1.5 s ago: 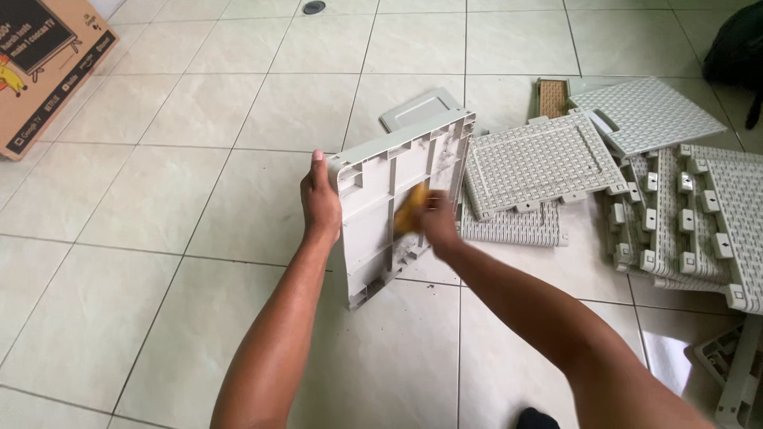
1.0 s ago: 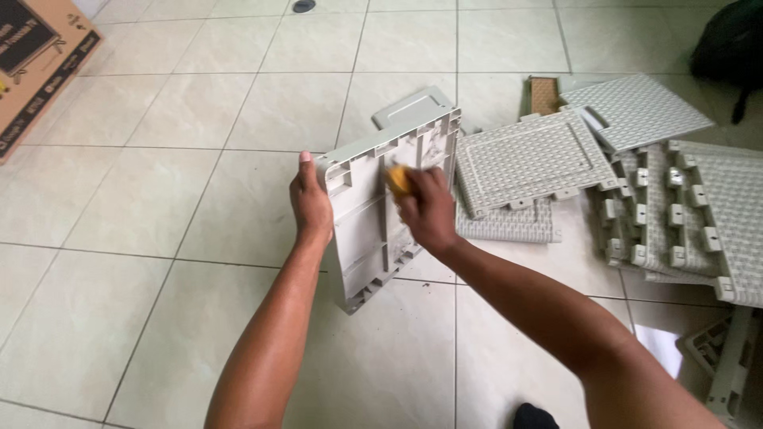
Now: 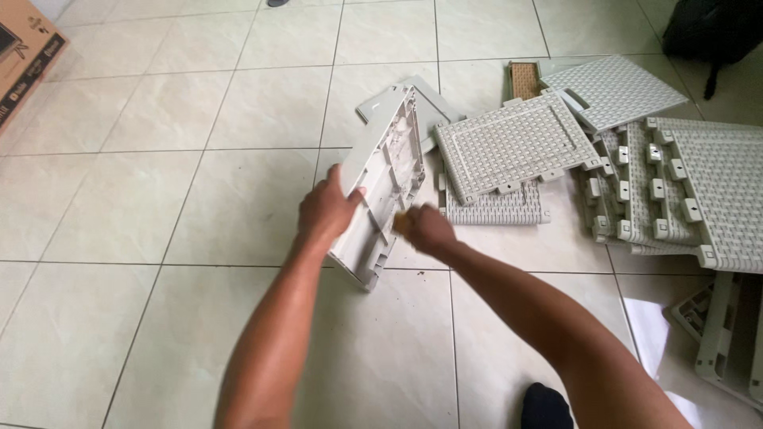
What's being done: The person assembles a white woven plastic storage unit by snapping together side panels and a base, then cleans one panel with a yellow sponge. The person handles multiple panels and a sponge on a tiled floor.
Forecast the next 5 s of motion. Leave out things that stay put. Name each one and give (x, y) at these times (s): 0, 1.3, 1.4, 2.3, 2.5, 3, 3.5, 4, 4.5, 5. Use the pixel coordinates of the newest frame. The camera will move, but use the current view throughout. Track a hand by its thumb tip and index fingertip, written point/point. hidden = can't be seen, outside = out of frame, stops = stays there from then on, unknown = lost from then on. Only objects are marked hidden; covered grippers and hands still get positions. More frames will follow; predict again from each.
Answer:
white ribbed plastic base panel: (381, 185) (380, 128) (378, 128) (360, 107) (349, 109) (351, 108) (343, 106) (327, 110) (332, 125) (349, 124)
yellow sponge: (403, 222) (393, 216) (386, 218) (369, 234) (363, 235) (353, 237) (347, 235) (380, 214) (370, 235) (360, 257)
left hand: (362, 192)/(335, 166) (331, 182)/(320, 168) (333, 179)/(323, 166) (338, 181)/(320, 173) (335, 182)/(319, 175) (346, 188)/(327, 178) (335, 181)/(322, 177) (313, 174)/(311, 172) (310, 175)/(310, 176) (328, 179)/(321, 179)
right hand: (401, 223)/(411, 223) (392, 224)/(393, 217) (391, 228)/(390, 211) (372, 250)/(373, 235) (371, 247)/(366, 234) (359, 240)/(358, 239) (356, 244)/(356, 244) (388, 229)/(389, 216) (385, 248)/(392, 244) (354, 246)/(355, 236)

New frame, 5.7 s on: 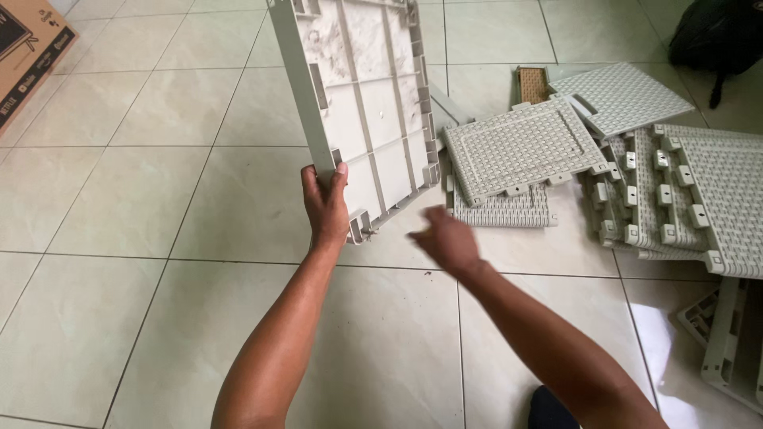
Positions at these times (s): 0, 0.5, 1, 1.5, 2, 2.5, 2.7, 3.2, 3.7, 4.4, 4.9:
white ribbed plastic base panel: (364, 113) (370, 119) (376, 112) (377, 120) (372, 170) (365, 157) (364, 150) (309, 137) (305, 149) (369, 267) (372, 281)
yellow sponge: (380, 250) (385, 251) (402, 209) (503, 219) (493, 233) (487, 230) (503, 242) (547, 271) (528, 248) (471, 208) (394, 223)
left hand: (341, 166)/(333, 169) (343, 167)/(337, 171) (338, 168)/(335, 172) (341, 162)/(327, 166) (353, 183)/(328, 184) (339, 177)/(318, 181) (333, 178)/(317, 183) (286, 187)/(267, 184) (285, 188)/(262, 189) (307, 263)/(304, 270) (379, 221)/(377, 215)
right hand: (411, 235)/(426, 219) (387, 239)/(382, 237) (427, 204)/(430, 187) (475, 208)/(482, 190) (465, 195)/(477, 220) (470, 217)/(472, 199) (485, 215)/(490, 223) (467, 271)/(474, 258) (452, 257)/(455, 253) (479, 199)/(467, 203) (402, 211)/(386, 215)

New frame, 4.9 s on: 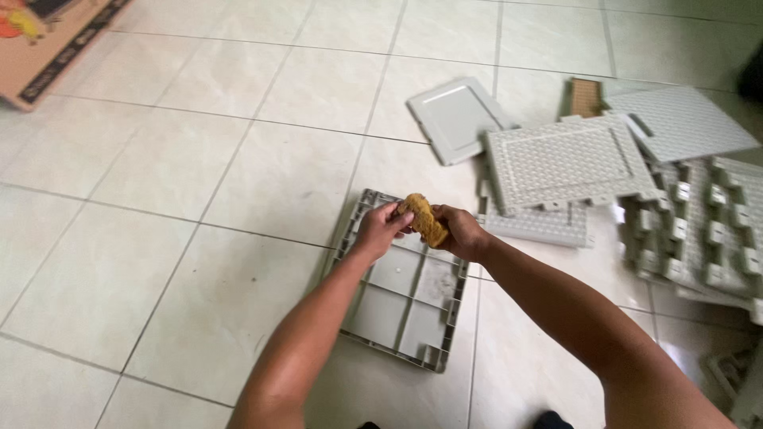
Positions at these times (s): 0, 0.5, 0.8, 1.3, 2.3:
white ribbed plastic base panel: (397, 278) (397, 278) (391, 281) (390, 237) (403, 222)
yellow sponge: (424, 220) (500, 210) (464, 285) (456, 206) (421, 205)
left hand: (409, 217)/(407, 210) (294, 266)/(285, 272) (353, 270)/(319, 255) (361, 218)/(342, 205) (382, 209)/(369, 186)
right hand: (435, 210)/(417, 212) (493, 204)/(492, 218) (459, 272)/(461, 278) (451, 213)/(460, 212) (435, 197)/(432, 189)

